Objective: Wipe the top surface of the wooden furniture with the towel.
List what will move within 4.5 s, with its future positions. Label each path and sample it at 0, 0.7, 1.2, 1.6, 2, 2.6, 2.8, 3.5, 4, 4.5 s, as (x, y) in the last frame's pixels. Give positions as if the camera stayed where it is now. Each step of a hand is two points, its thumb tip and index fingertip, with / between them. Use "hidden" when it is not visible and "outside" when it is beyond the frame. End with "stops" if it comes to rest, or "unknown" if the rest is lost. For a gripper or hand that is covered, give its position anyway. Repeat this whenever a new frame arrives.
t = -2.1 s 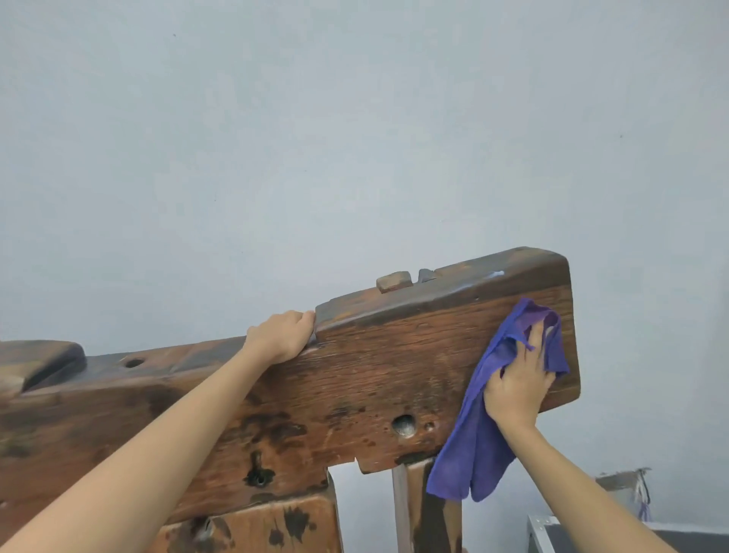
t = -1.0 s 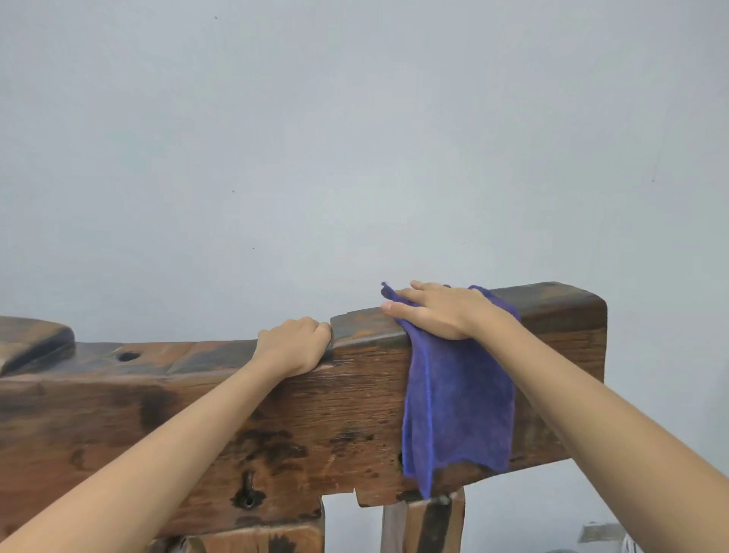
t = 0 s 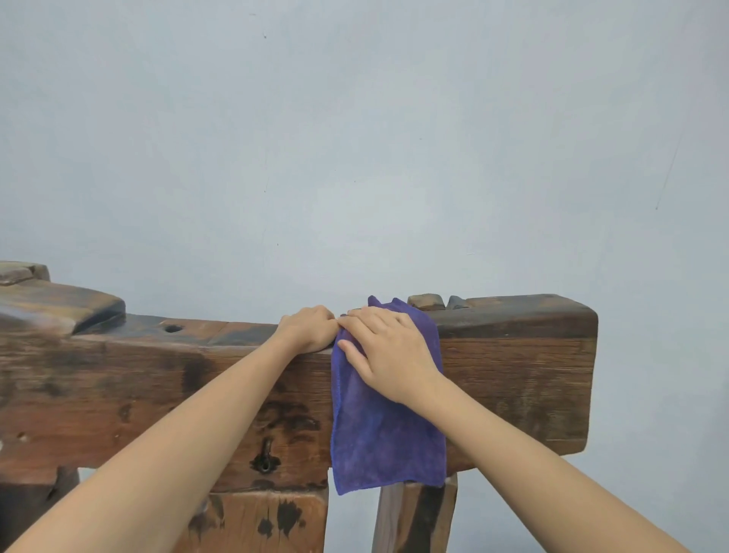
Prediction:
purple towel: (384, 410) (487, 382) (511, 374) (510, 374) (547, 371) (548, 423) (571, 458) (551, 405) (466, 405) (439, 410)
left hand: (330, 325)/(330, 337) (332, 324)/(324, 340) (357, 300)/(356, 319) (454, 296)/(430, 306) (458, 297)/(443, 302) (498, 296)/(449, 306) (497, 297)/(451, 308) (475, 275)/(452, 306) (426, 257)/(450, 299) (422, 271)/(432, 307)
right hand: (346, 341)/(348, 326) (510, 299)/(509, 313) (522, 288)/(513, 297) (522, 290)/(512, 299) (582, 297)/(557, 293) (598, 353)/(561, 375) (604, 365)/(562, 387) (532, 298)/(522, 308) (431, 309)/(440, 319) (403, 315)/(407, 314)

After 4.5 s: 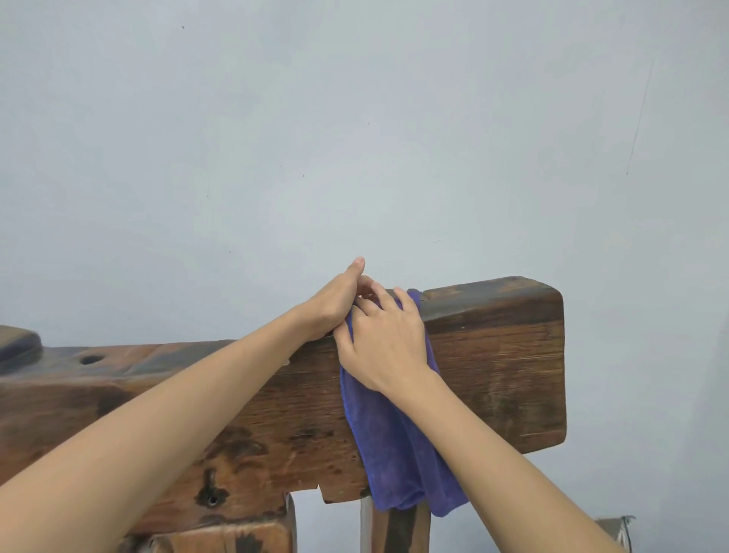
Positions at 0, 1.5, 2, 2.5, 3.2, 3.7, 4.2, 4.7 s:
purple towel: (393, 420) (170, 447) (44, 463) outside outside outside outside outside
left hand: (367, 266)/(384, 304) outside outside outside outside outside outside outside
right hand: (344, 318)/(356, 315) (106, 350)/(130, 362) outside/(3, 381) outside outside outside outside outside

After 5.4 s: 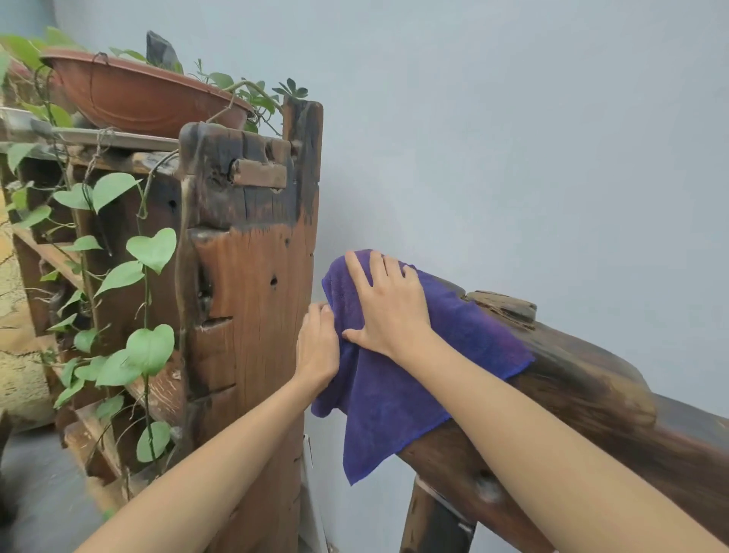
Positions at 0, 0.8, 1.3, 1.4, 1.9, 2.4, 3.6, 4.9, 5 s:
purple towel: (399, 371) (478, 535) outside outside outside outside hidden outside outside
left hand: (325, 310)/(337, 317) (472, 447)/(457, 390) outside/(699, 469) outside outside unknown
right hand: (344, 330)/(356, 254) (459, 480)/(443, 425) outside/(658, 518) outside/(706, 543) outside outside outside (552, 543)/(532, 483) (522, 523)/(502, 466)

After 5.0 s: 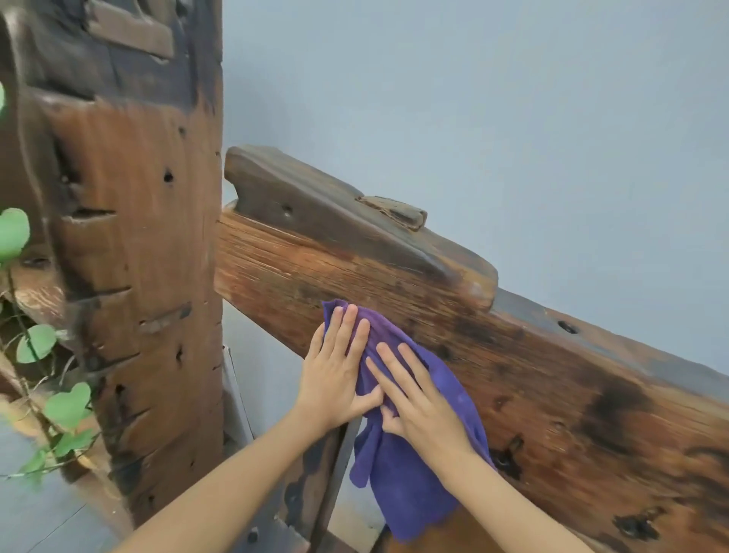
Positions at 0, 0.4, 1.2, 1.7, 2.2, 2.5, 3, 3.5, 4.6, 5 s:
purple towel: (408, 428) (315, 382) (285, 254) (354, 291) (473, 372) (575, 433) outside outside outside outside
left hand: (378, 378)/(356, 311) (294, 319)/(255, 277) (247, 146)/(247, 146) (366, 185)/(342, 203) (543, 277)/(501, 292) (643, 326)/(610, 337) outside outside outside outside
right hand: (390, 396)/(378, 352) (305, 347)/(283, 302) (256, 184)/(258, 141) (349, 226)/(371, 187) (490, 330)/(498, 287) (600, 380)/(604, 337) outside outside outside outside

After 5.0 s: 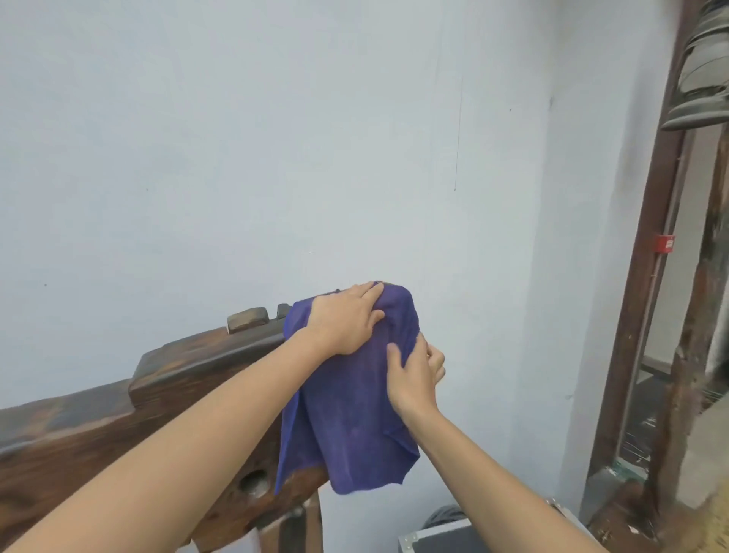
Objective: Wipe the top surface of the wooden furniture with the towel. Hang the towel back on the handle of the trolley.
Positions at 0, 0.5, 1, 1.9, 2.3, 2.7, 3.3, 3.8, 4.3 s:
purple towel: (353, 393) outside outside hidden hidden hidden hidden hidden outside
left hand: (381, 305)/(380, 283) (264, 462)/(264, 467) outside unknown
right hand: (399, 346)/(402, 340) (418, 501)/(431, 508) outside unknown

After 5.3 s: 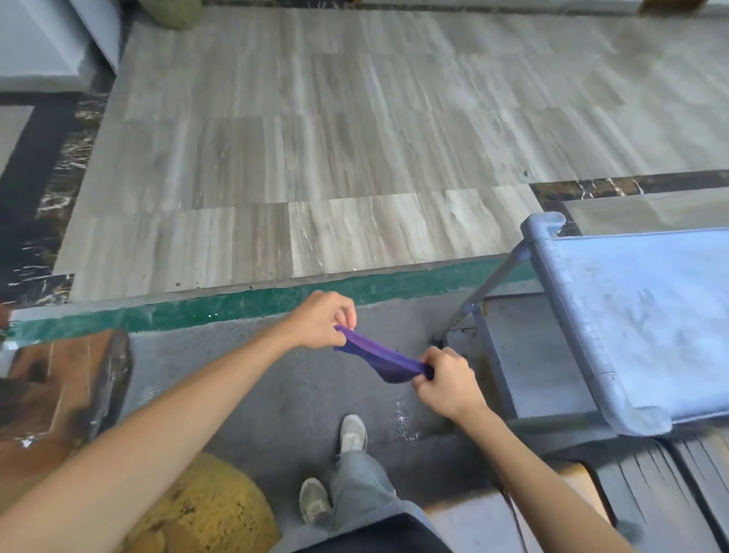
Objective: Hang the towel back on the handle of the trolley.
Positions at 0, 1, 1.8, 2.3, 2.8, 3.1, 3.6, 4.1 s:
purple towel: (385, 359) (402, 167) (601, 182) (646, 238) (650, 233) (633, 288) (600, 303) (576, 308)
left hand: (336, 342)/(349, 334) (380, 117)/(388, 115) (615, 98)/(621, 100) outside (712, 226)/(707, 225) (578, 249)/(568, 251) (510, 289)/(499, 295) (598, 333)/(561, 323)
right hand: (419, 379)/(424, 373) (441, 159)/(447, 154) (674, 175)/(677, 165) outside outside (549, 359)/(556, 388) (469, 336)/(477, 346) (556, 336)/(567, 331)

